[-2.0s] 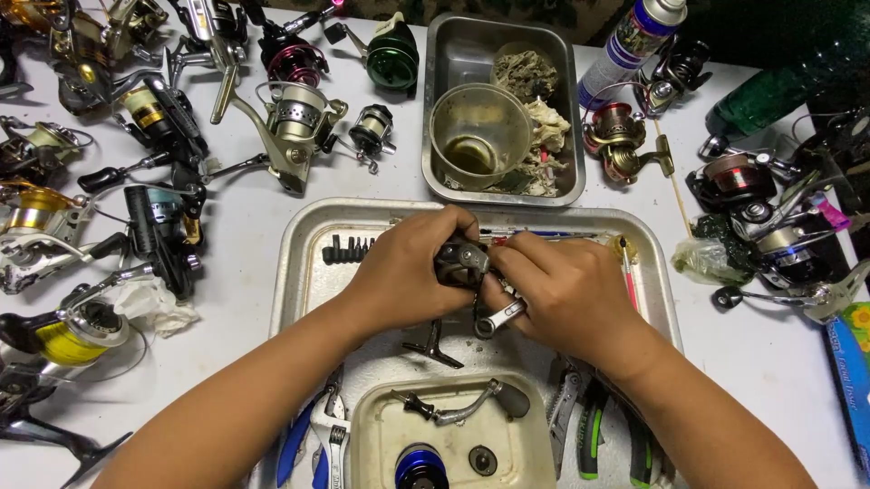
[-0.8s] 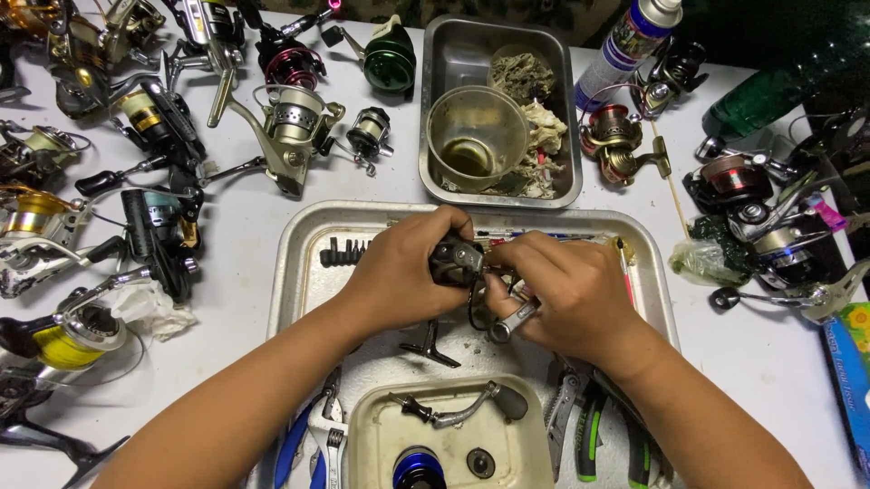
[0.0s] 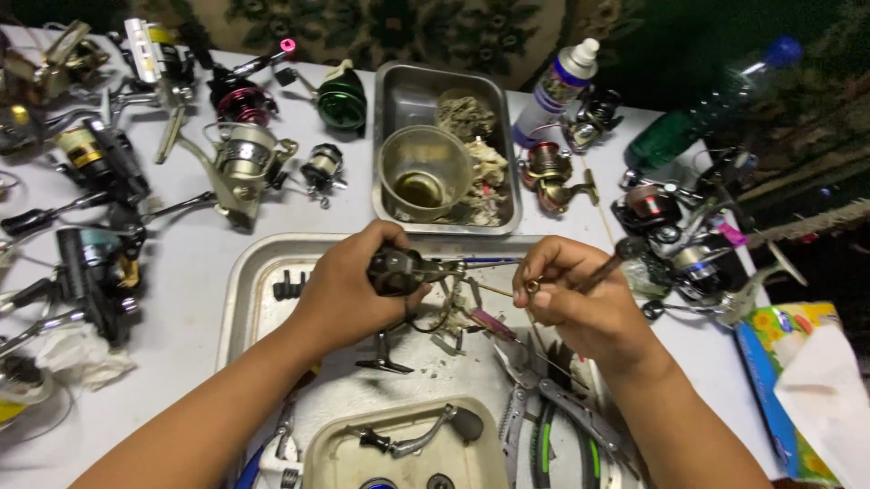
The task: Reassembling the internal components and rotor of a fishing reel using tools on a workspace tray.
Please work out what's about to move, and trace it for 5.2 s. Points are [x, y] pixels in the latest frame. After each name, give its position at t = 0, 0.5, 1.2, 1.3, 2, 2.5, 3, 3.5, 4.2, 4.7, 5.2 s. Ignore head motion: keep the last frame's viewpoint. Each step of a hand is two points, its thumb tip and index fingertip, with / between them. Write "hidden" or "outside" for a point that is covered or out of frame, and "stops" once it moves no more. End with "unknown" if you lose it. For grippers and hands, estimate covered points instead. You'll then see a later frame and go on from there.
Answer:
dark fishing reel body with shaft: [385, 306] [378, 305] [363, 318] [357, 313] [338, 294] [340, 296] [344, 300] stops
reel rotor with bail wire: [398, 270] [392, 269] [388, 263] [377, 252] [343, 223] [344, 221] [348, 225] [352, 227] [351, 226] [362, 230] [362, 229]
small silver combination wrench: [598, 274] [616, 286] [578, 280] [556, 280] [457, 310] [455, 330] [447, 345] [449, 345] [512, 310] [509, 297] [490, 279]
small rotor nut: [533, 287] [549, 298] [508, 288] [498, 286] hidden hidden hidden hidden hidden hidden hidden
small dirty tissue scrap: [455, 312] [455, 312] [455, 312] [455, 312] [455, 312] [455, 312] [442, 330] [448, 322] [460, 308] stops
left hand: [425, 298]/[408, 250] [420, 295]/[402, 253] [416, 289]/[394, 247] [412, 280]/[385, 233] [383, 239]/[345, 201] [384, 238]/[346, 200] [387, 241]/[350, 202] [393, 252]/[356, 212] [391, 243]/[356, 203] [397, 254]/[361, 212] [394, 253]/[360, 213]
right hand: [533, 296]/[527, 275] [558, 307]/[540, 292] [510, 295]/[505, 278] [508, 302]/[503, 285] [453, 320]/[445, 310] [465, 333]/[453, 318] [465, 342]/[447, 325] [467, 331]/[453, 322] [483, 315]/[477, 313] [481, 316]/[477, 306] [476, 307]/[459, 292]

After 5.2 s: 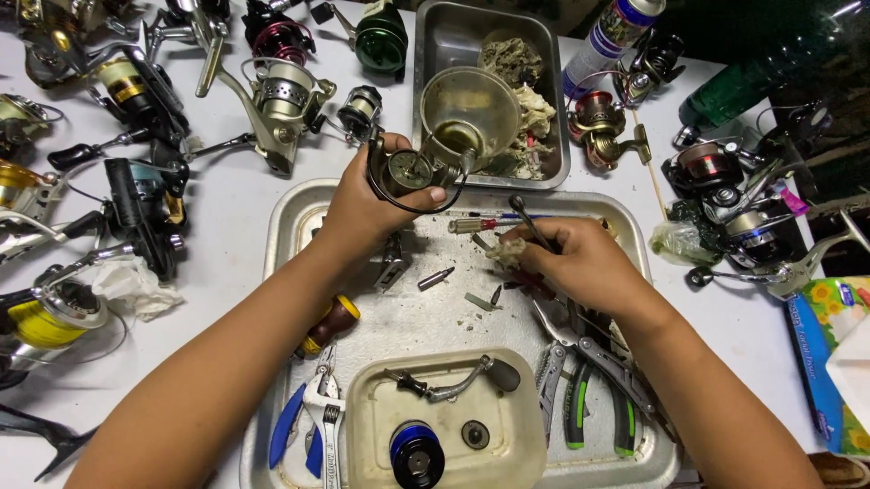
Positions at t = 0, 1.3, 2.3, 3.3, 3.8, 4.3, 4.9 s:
dark fishing reel body with shaft: [393, 247] [387, 246] [399, 264] [427, 276] [421, 275] [429, 279] [426, 272]
reel rotor with bail wire: [408, 171] [400, 167] [427, 198] [463, 216] [466, 223] [474, 225] [475, 227]
small silver combination wrench: [536, 231] [528, 264] [515, 253] hidden hidden hidden hidden
left hand: [440, 196]/[405, 155] [443, 190]/[406, 148] [457, 236]/[435, 184] [467, 244]/[463, 205] [476, 249]/[481, 196] [471, 254]/[478, 210] [481, 256]/[489, 203]
right hand: [519, 259]/[502, 244] [524, 267]/[510, 248] [523, 258]/[510, 245] [504, 234]/[500, 211] [509, 238]/[502, 219] [520, 228]/[508, 213] [528, 228]/[519, 214]

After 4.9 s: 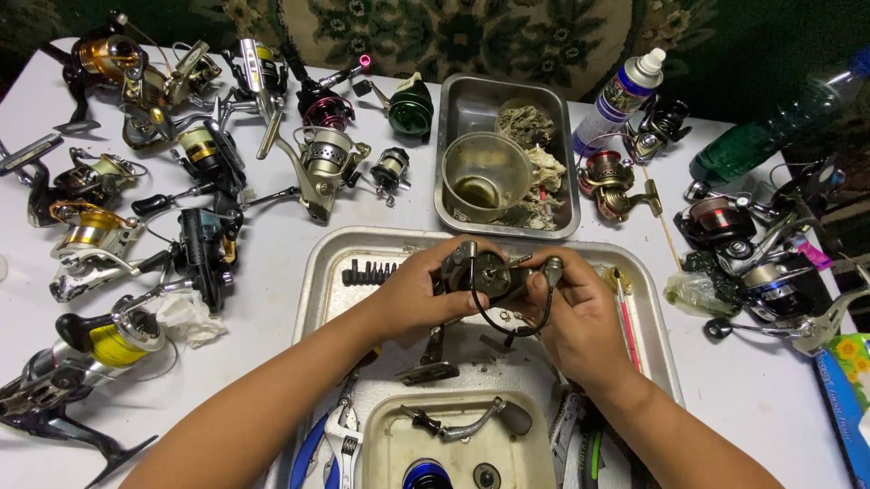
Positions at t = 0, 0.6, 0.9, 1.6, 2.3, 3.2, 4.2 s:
dark fishing reel body with shaft: [442, 312] [453, 269] [455, 263] [389, 210] [356, 280] [355, 287] [355, 287]
reel rotor with bail wire: [488, 273] [615, 197] [662, 212] [667, 228] [585, 215] [555, 234] [469, 265]
left hand: [491, 300]/[501, 252] [454, 259]/[481, 221] [467, 278]/[480, 236] [411, 240]/[415, 185] [374, 290]/[355, 277] [412, 264]/[396, 215] [449, 204]/[491, 234]
right hand: [537, 276]/[529, 262] [664, 212]/[632, 210] [722, 229]/[691, 222] [717, 242]/[694, 227] [617, 224]/[569, 215] [598, 242]/[582, 247] [505, 322]/[506, 300]

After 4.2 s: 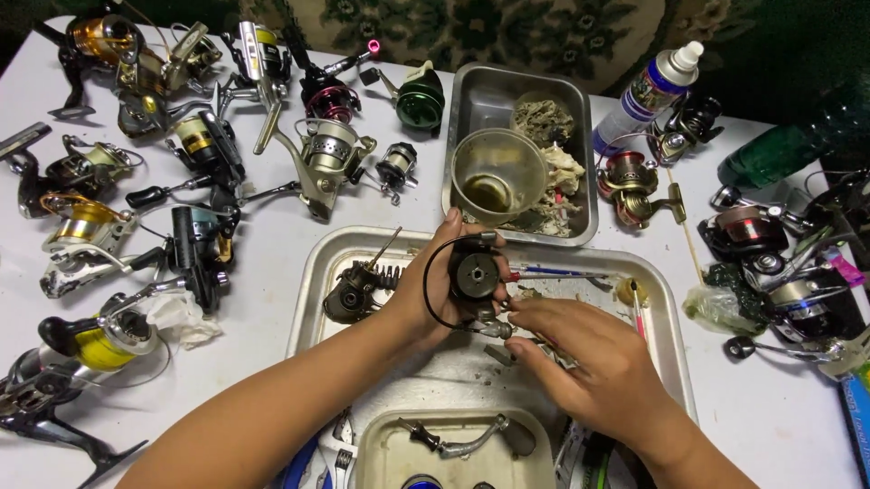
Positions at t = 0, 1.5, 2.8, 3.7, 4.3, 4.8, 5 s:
reel rotor with bail wire: [474, 276] [554, 335] [554, 324] [508, 316] [477, 287] [458, 256] [446, 242]
left hand: [455, 210]/[499, 243] [545, 354]/[554, 301] [551, 342]/[561, 297] [506, 274]/[504, 255] [456, 226]/[464, 238] [412, 207]/[436, 220] [389, 201]/[412, 217]
right hand: [510, 345]/[512, 320] [576, 315]/[554, 312] [589, 308]/[556, 309] [807, 292]/[697, 288] [747, 338]/[738, 290] [659, 312]/[639, 294] [630, 296]/[607, 280]

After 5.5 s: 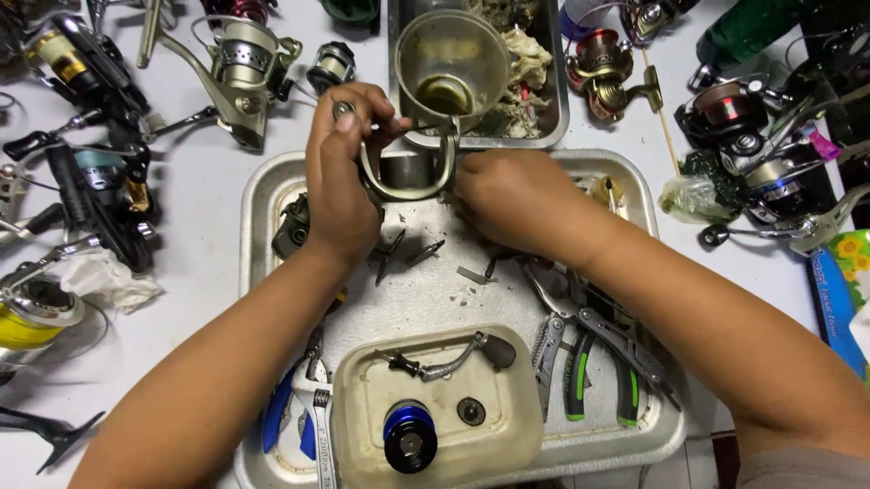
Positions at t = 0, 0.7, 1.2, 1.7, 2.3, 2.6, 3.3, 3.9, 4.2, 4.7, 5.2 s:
reel rotor with bail wire: [406, 170] [404, 172] [446, 212] [437, 208] [446, 200] [447, 199] [446, 201] [469, 195] [481, 237] [481, 241] [470, 242]
long screwdriver with red and clear handle: [549, 167] [681, 120] [743, 171] [684, 156] [700, 247] [698, 246] [691, 255] [673, 288] [660, 319] [634, 344] [626, 331]
left hand: [351, 120]/[377, 120] [361, 121]/[380, 122] [451, 189]/[449, 186] [404, 167]/[427, 177] [455, 199]/[447, 182] [455, 195]/[450, 179] [456, 196]/[454, 177] [489, 224]/[473, 203] [502, 263]/[494, 253] [498, 258]/[477, 259] [485, 255]/[466, 259]
right hand: [483, 193]/[480, 202] [757, 99]/[772, 75] [832, 166]/[814, 147] [719, 155]/[719, 143] [788, 282]/[792, 248] [786, 285]/[788, 252] [775, 294]/[777, 263] [687, 301]/[654, 273] [664, 320]/[620, 306] [642, 349]/[604, 322] [636, 359]/[605, 315]

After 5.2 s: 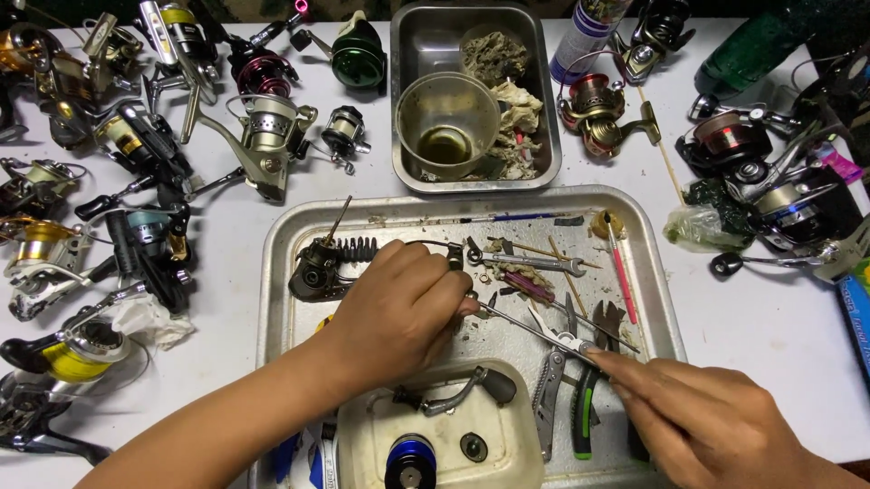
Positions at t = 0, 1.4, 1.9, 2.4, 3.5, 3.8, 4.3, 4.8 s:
reel rotor with bail wire: [455, 283] [442, 299] [432, 308] [431, 323] [446, 309] [446, 302] [461, 295] [461, 320]
long screwdriver with red and clear handle: [612, 367] [613, 388] [613, 389] [614, 397] [593, 400] [587, 395] [600, 378] [597, 397]
left hand: [470, 294]/[452, 299] [469, 343]/[450, 321] [460, 361]/[452, 328] [461, 370]/[430, 354] [463, 363]/[460, 340] [464, 355]/[460, 332] [482, 345]/[477, 315] [482, 361]/[475, 343]
right hand: [626, 396]/[591, 351] [627, 406]/[600, 368] [620, 407]/[595, 373] [613, 407]/[583, 381] [595, 401]/[546, 391] [588, 402]/[544, 380] [604, 385]/[559, 367] [603, 398]/[555, 397]

